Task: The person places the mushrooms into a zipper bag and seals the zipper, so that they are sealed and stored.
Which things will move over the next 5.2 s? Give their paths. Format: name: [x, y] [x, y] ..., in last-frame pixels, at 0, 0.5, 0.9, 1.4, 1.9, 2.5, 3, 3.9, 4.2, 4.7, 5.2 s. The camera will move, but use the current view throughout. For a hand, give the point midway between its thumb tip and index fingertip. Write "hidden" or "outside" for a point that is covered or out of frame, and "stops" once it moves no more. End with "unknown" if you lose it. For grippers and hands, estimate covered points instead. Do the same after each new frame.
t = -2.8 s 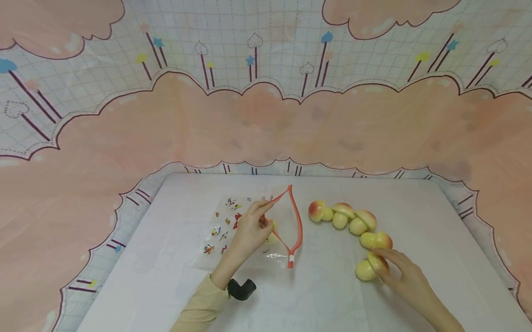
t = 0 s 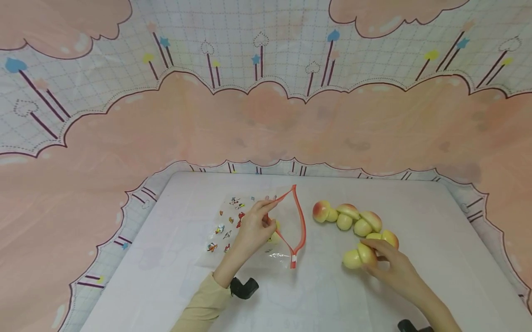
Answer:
yellow toy mushroom with reddish cap: [359, 258] [353, 252] [348, 247] [342, 241] [332, 233] [316, 228] [305, 226] [290, 229] [286, 229] [279, 229] hidden
right hand: [355, 253] [350, 248] [345, 243] [338, 237] [329, 230] [313, 224] [301, 222] [283, 227] [281, 227] [282, 228] [291, 226]

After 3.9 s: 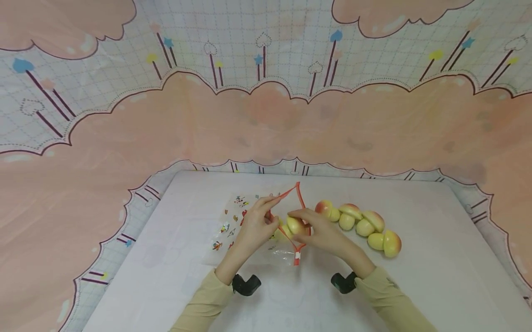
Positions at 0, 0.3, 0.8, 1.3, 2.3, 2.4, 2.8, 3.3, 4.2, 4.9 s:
yellow toy mushroom with reddish cap: [292, 229] [288, 229] [281, 229] hidden hidden hidden hidden hidden hidden hidden
right hand: [285, 227] [283, 226] [284, 227] [293, 226] [319, 226] [322, 226] [333, 227] [348, 230] [377, 233] [380, 234]

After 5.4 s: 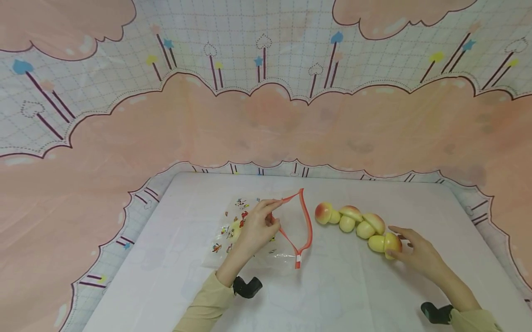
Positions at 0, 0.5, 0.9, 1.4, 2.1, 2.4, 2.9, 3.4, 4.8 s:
yellow toy mushroom with reddish cap: [385, 244] [385, 244] [385, 245] [386, 246] [388, 245] [387, 244] [383, 241] [377, 239] [348, 226]
right hand: [381, 240] [380, 242] [381, 244] [382, 244] [384, 243] [383, 241] [381, 238] [374, 236] [345, 224]

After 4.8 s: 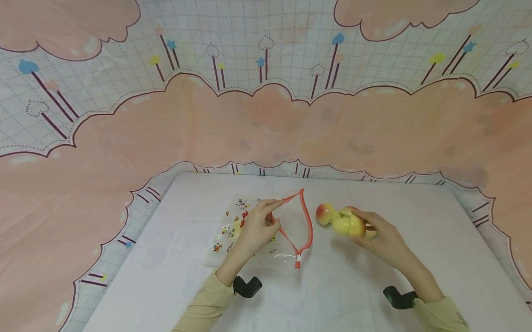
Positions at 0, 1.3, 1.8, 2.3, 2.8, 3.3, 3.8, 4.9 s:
yellow toy mushroom with reddish cap: [349, 225] [318, 220] [303, 221] [294, 222] [287, 230] [284, 234] stops
right hand: [346, 225] [314, 219] [298, 219] [286, 221] [280, 229] [281, 233] [284, 233] [319, 229]

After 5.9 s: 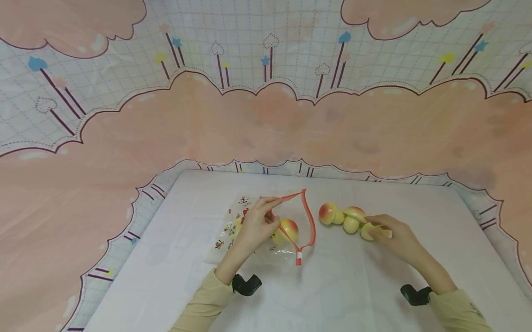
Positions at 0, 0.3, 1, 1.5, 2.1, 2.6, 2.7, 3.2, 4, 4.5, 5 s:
yellow toy mushroom with reddish cap: [374, 230] [374, 230] [374, 230] [374, 230] [374, 230] [374, 229] [374, 229] [376, 229] [374, 228] [371, 227] [360, 224]
right hand: [361, 225] [369, 222] [370, 218] [368, 219] [368, 221] [369, 221] [370, 221] [372, 222] [372, 222] [368, 220] [359, 218]

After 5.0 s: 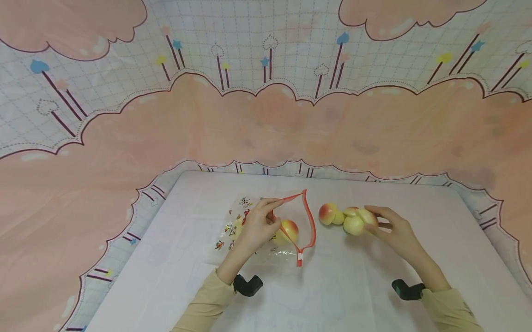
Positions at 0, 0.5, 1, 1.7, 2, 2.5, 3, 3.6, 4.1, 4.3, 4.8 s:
yellow toy mushroom with reddish cap: [360, 222] [346, 224] [335, 226] [320, 228] [314, 230] [306, 233] [302, 235] [295, 235] [292, 236] [289, 237] [285, 241]
right hand: [359, 217] [343, 218] [332, 220] [316, 222] [310, 224] [302, 227] [297, 230] [291, 231] stops

